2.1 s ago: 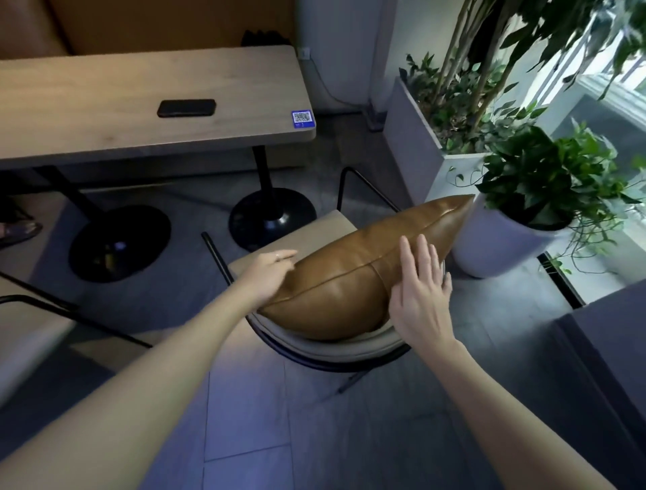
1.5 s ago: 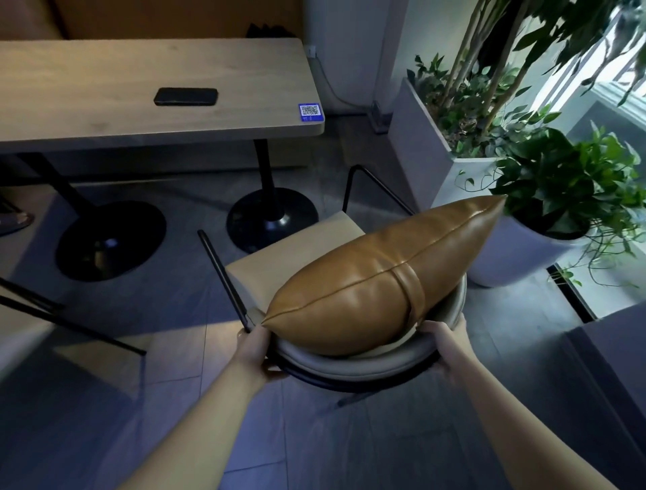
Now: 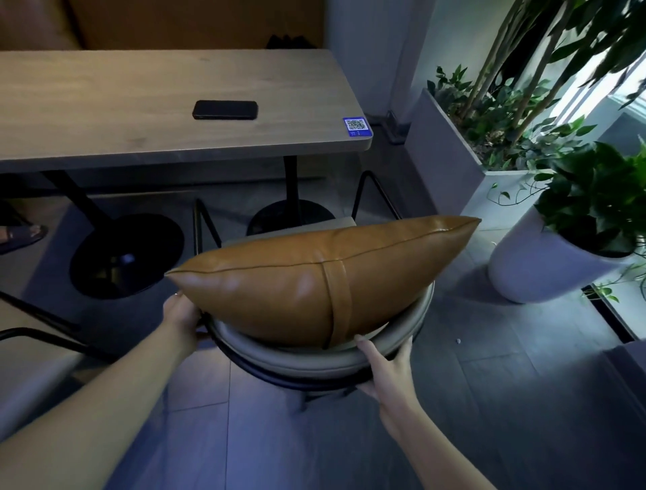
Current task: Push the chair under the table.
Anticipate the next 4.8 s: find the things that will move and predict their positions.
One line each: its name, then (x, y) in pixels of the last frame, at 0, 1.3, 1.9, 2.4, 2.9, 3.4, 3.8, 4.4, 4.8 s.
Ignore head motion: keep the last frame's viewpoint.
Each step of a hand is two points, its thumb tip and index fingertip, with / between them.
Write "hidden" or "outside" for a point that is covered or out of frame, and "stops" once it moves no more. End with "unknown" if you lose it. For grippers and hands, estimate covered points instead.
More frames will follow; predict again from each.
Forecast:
gray armchair with brown leather cushion: (313, 328) (306, 307) (294, 275) (296, 276) (285, 286) (278, 290) (278, 292) (275, 293) (280, 287)
left hand: (203, 293)/(206, 295) (238, 315)/(226, 301) (226, 268)/(219, 255) (237, 201)/(185, 144) (393, 221)/(372, 165) (378, 218)/(360, 168) (379, 221)/(362, 171) (378, 220)/(360, 172) (378, 224)/(365, 166)
right hand: (352, 336)/(397, 319) (356, 310)/(388, 295) (336, 272)/(370, 265) (361, 258)/(391, 257) (362, 255)/(386, 252) (353, 257)/(375, 255) (356, 260)/(383, 250) (356, 259)/(389, 251) (356, 254)/(376, 251)

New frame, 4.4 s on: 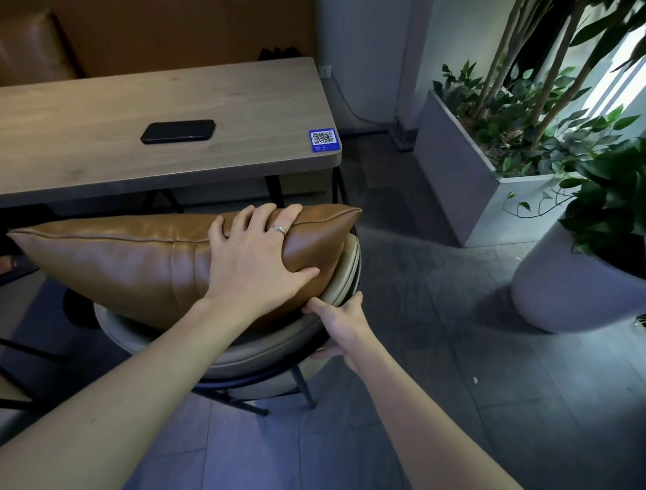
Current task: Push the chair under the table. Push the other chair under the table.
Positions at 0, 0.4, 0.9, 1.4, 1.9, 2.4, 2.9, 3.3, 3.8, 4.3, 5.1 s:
gray armchair with brown leather cushion: (232, 338) (241, 329) (259, 316) (228, 310) stops
gray armchair with brown leather cushion: (15, 394) (15, 394) (15, 394) (15, 394) (15, 394) (15, 394) (15, 394) (15, 394) (15, 394) outside outside
left hand: (318, 263)/(295, 201) (312, 271)/(295, 196) (148, 266)/(141, 191) unknown
right hand: (301, 310)/(357, 291) (301, 304)/(338, 293) (262, 301)/(296, 299) unknown

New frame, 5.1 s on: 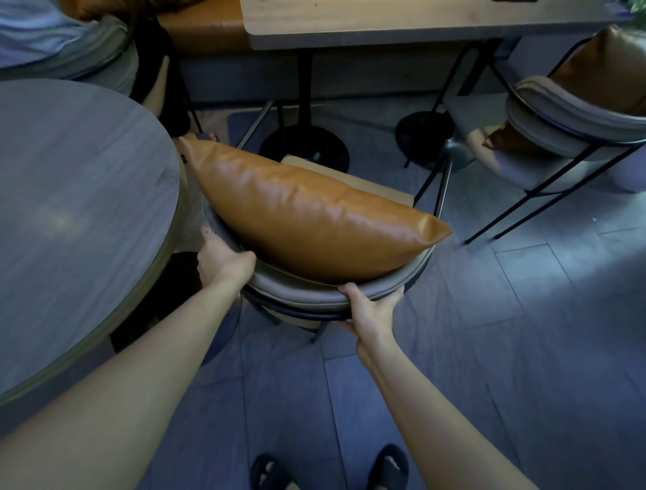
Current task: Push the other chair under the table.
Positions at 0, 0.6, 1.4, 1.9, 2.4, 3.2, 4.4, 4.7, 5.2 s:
gray armchair with brown leather cushion: (315, 265) (319, 236) (330, 213) (341, 192) (341, 178) (357, 172) (369, 181) (375, 175) (369, 179)
left hand: (243, 255)/(205, 222) (268, 227)/(228, 201) (301, 203)/(253, 173) (319, 178)/(270, 155) (319, 160)/(271, 141) (336, 150)/(290, 132) (308, 155)/(296, 156) (318, 151)/(307, 155) (310, 154)/(288, 157)
right hand: (338, 284)/(397, 273) (363, 240)/(408, 228) (364, 209)/(423, 196) (382, 180)/(429, 166) (351, 168)/(364, 174) (330, 180)/(332, 167) (313, 180)/(324, 174) (323, 175)/(333, 168) (315, 177)/(323, 168)

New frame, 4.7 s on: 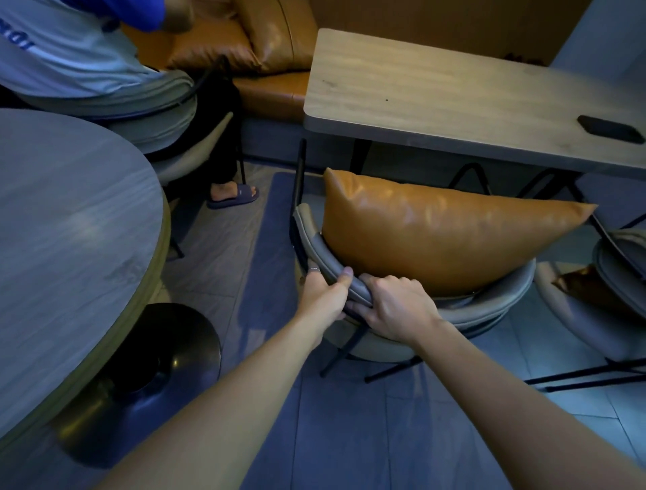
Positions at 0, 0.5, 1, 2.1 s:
gray armchair with brown leather cushion: (412, 291) (403, 294) (396, 296) (402, 299)
left hand: (346, 267)/(331, 264) (334, 268)/(308, 258) (331, 270)/(308, 256) (338, 273)/(310, 257)
right hand: (344, 299)/(360, 289) (332, 298)/(348, 286) (329, 300)/(345, 291) (331, 306)/(351, 294)

